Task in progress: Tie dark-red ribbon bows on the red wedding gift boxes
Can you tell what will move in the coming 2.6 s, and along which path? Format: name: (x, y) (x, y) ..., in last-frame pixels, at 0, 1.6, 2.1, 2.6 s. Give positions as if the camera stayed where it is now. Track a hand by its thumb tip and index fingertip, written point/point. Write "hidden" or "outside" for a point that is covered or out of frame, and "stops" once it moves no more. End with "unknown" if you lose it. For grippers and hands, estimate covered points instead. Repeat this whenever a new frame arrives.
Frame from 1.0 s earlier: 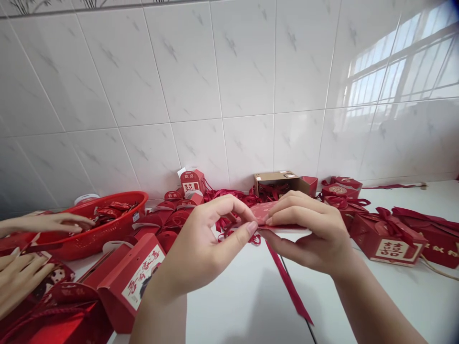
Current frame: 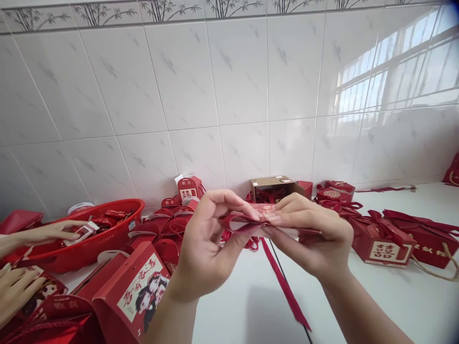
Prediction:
small red patterned gift box: (265, 217) (327, 168) (357, 202) (357, 202)
red gift box with white-dress bride and groom: (138, 291) (138, 291) (138, 291) (173, 285)
right hand: (269, 229)/(269, 223) (337, 175)/(377, 157) unknown

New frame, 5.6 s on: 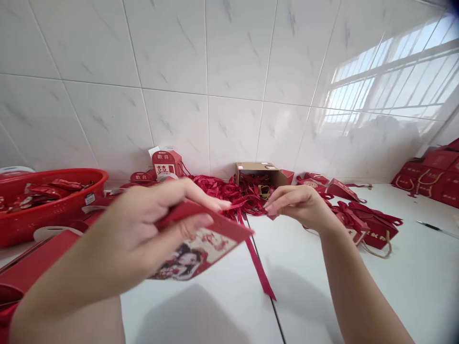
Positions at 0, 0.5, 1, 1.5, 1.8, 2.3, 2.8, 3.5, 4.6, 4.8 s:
red gift box with white-dress bride and groom: hidden (239, 313) (232, 298) (232, 252) (238, 229) (256, 229) (265, 227) (262, 236) (274, 233) (274, 233)
right hand: (273, 211)/(268, 213) (293, 264)/(296, 269) (285, 243)/(288, 238) (317, 218)/(323, 207) (278, 223)/(288, 217) (273, 211)/(269, 216) (270, 202)/(286, 201) (262, 231)/(282, 225) (271, 252)/(297, 256) (274, 255)/(298, 256)

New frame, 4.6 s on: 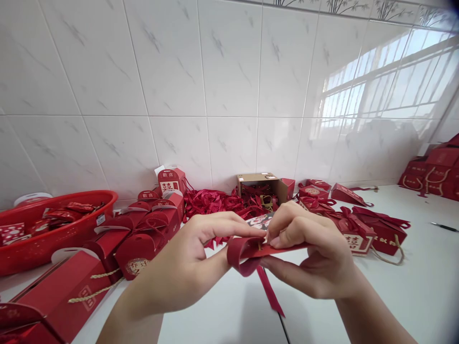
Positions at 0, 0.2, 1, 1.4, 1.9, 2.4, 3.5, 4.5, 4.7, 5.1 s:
red gift box with white-dress bride and groom: (267, 241) (267, 240) (269, 240) (267, 235) (266, 232) (262, 233) (242, 253) hidden hidden hidden
red and cream gift box with cartoon couple: hidden hidden hidden hidden hidden hidden (115, 292) (167, 279) (174, 278) (242, 254)
left hand: (245, 243)/(272, 239) (248, 249)/(271, 245) (257, 249)/(277, 250) (257, 245)/(271, 254) (252, 245)/(270, 252) (257, 249)/(262, 235) (247, 215)/(244, 202) unknown
right hand: (264, 258)/(284, 259) (266, 261)/(285, 260) (271, 261)/(291, 260) (278, 257)/(293, 263) (277, 245)/(289, 255) (273, 246)/(291, 253) (246, 231)/(247, 221) (303, 181)/(309, 165) (234, 246)/(235, 203) (241, 233)/(252, 183)

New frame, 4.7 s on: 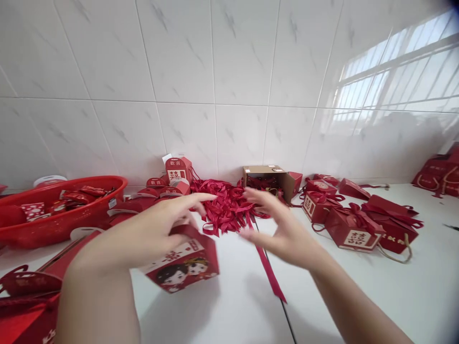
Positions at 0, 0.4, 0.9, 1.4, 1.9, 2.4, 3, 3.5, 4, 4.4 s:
red and cream gift box with cartoon couple: (183, 260) (253, 242) (260, 241) (266, 236) (270, 232) (243, 280) (251, 261) (256, 266) (259, 217) (258, 202)
left hand: (190, 233)/(214, 201) (238, 209)/(240, 182) (250, 204)/(248, 204) (258, 219)/(270, 220) (253, 223)/(274, 226) (256, 216)/(253, 221) (263, 237)/(265, 237) (264, 234)/(256, 231) (254, 239)/(266, 259) (269, 243)/(277, 264)
right hand: (243, 234)/(244, 193) (252, 222)/(264, 173) (266, 210)/(267, 194) (317, 181)/(294, 181) (355, 199)/(323, 177) (334, 182)/(309, 183) (274, 226)/(266, 237) (272, 215)/(273, 233) (285, 240)/(271, 244) (302, 256)/(279, 235)

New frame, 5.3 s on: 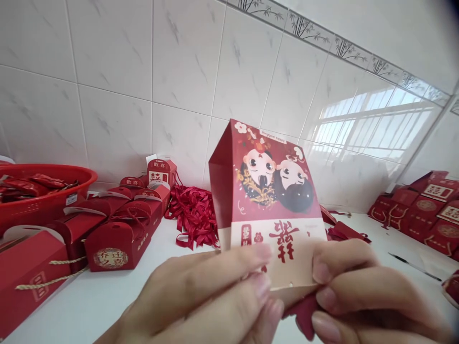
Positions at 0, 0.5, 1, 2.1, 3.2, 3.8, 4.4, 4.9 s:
red and cream gift box with cartoon couple: (258, 201) (266, 192) (245, 227) (233, 243) (227, 261) (229, 259) stops

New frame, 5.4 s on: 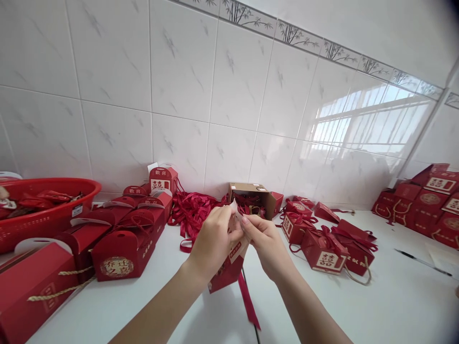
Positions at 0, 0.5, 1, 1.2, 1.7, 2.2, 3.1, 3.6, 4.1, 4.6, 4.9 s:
red and cream gift box with cartoon couple: (230, 256) (232, 260) (233, 256) (227, 267) (231, 282) (237, 288) (237, 280) (236, 278) (247, 265) (231, 269) (211, 293)
left hand: (239, 222)/(238, 220) (237, 221)/(238, 219) (244, 220)/(240, 217) (243, 221)/(239, 220) (245, 224)/(240, 231) (244, 225)/(242, 234) (238, 220)/(237, 223) (241, 220)/(240, 223) (241, 211)/(234, 201) (241, 213)/(238, 222) (234, 222)/(226, 236)
right hand: (240, 216)/(234, 231) (241, 217)/(240, 236) (245, 214)/(241, 229) (247, 215)/(242, 230) (248, 216)/(245, 233) (249, 220)/(245, 235) (241, 220)/(231, 230) (245, 215)/(236, 221) (264, 205)/(257, 214) (259, 216)/(252, 212) (258, 238)/(242, 225)

